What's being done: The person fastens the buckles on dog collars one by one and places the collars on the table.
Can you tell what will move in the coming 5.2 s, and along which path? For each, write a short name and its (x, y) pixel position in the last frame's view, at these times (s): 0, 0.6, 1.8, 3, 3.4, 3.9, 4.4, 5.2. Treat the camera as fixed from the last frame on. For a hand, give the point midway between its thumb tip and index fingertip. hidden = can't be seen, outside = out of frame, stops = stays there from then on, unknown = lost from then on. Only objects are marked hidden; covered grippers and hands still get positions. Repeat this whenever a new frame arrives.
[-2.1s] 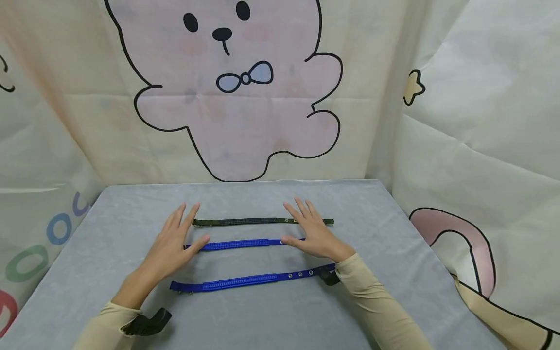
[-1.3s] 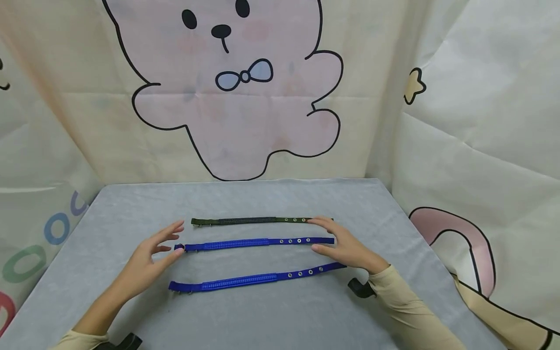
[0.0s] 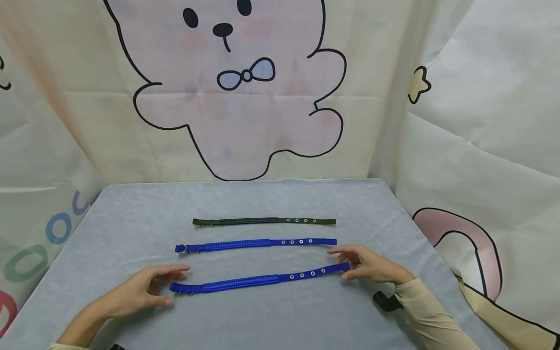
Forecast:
blue dog collar: (255, 281) (255, 281) (256, 267) (255, 267) (257, 268) (253, 264) stops
left hand: (184, 286) (184, 280) (213, 233) (229, 227) (233, 226) (231, 216) (235, 222) (246, 230)
right hand: (339, 266) (339, 263) (305, 227) (286, 226) (285, 233) (283, 231) (277, 235) (266, 243)

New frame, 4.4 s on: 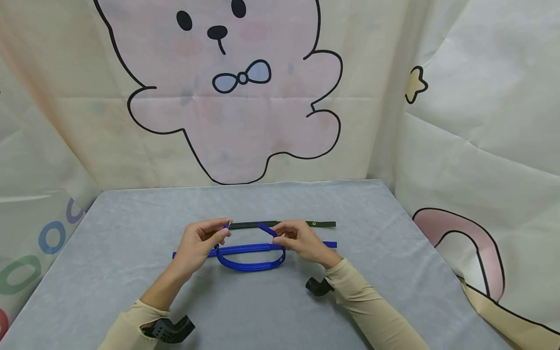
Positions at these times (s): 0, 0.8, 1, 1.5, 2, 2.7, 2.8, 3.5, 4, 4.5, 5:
blue dog collar: (251, 267) (250, 268) (248, 273) (246, 279) (244, 273) (247, 272) (247, 273) (245, 273) (243, 274) stops
left hand: (232, 226) (243, 235) (246, 238) (248, 241) (250, 242) (257, 252) (259, 255) (258, 251) (256, 253) stops
right hand: (275, 238) (264, 247) (262, 249) (258, 254) (257, 247) (253, 250) (253, 252) (256, 245) (254, 249) (255, 247) (257, 243)

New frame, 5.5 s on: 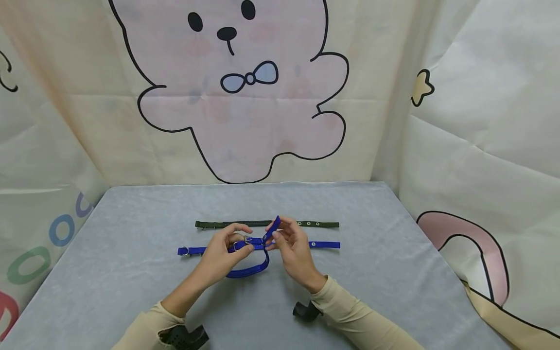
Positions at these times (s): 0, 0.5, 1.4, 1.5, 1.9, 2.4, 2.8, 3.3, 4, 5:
blue dog collar: (246, 272) (244, 276) (242, 273) (242, 272) (241, 278) (241, 280) (241, 281) (240, 283) (242, 278) (243, 277)
left hand: (257, 241) (255, 241) (255, 239) (256, 240) (260, 245) (259, 247) (261, 251) (262, 249) (261, 255) (261, 247)
right hand: (275, 226) (271, 233) (264, 242) (263, 243) (261, 243) (256, 248) (260, 247) (261, 245) (268, 235) (275, 228)

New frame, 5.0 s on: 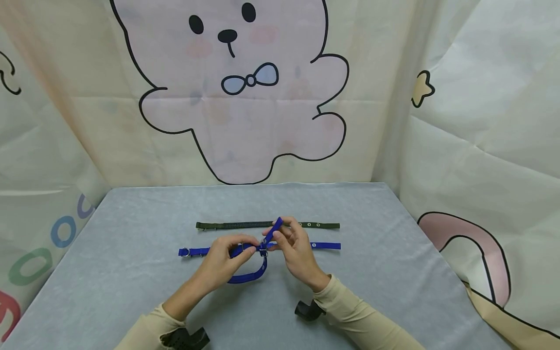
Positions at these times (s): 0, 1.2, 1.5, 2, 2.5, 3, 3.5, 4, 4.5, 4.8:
left hand: (262, 248) (262, 248) (263, 250) (262, 251) (257, 248) (258, 247) (258, 245) (258, 246) (263, 245) (254, 234)
right hand: (276, 228) (269, 234) (268, 235) (264, 240) (266, 238) (265, 241) (265, 246) (263, 242) (262, 247) (261, 241)

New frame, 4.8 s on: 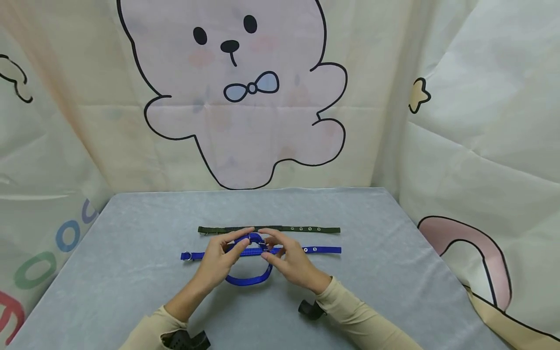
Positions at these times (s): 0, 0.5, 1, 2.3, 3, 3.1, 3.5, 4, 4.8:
blue dog collar: (247, 282) (251, 280) (253, 276) (251, 284) (241, 286) (240, 287) (235, 292) (224, 296) (195, 304)
left hand: (256, 237) (252, 235) (248, 239) (241, 247) (230, 250) (229, 250) (223, 253) (212, 258) (183, 264)
right hand: (262, 244) (271, 235) (274, 234) (269, 240) (260, 243) (258, 244) (254, 249) (244, 254) (216, 264)

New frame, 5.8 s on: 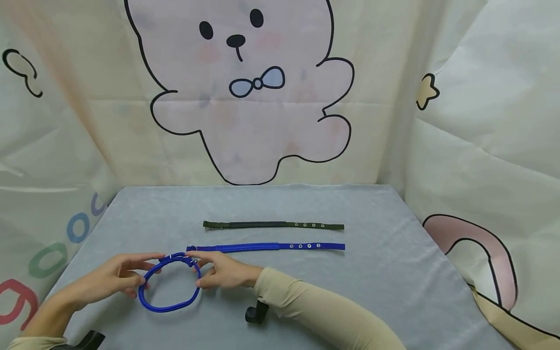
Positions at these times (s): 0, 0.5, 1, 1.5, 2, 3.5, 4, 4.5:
blue dog collar: (167, 309) (152, 314) (148, 311) (148, 311) (148, 311) (164, 307) stops
left hand: (158, 269) (144, 271) (140, 272) (139, 275) (140, 276) (191, 235) (208, 227) (222, 219)
right hand: (191, 272) (176, 276) (172, 276) (170, 276) (171, 277) (233, 243) (260, 232) (287, 224)

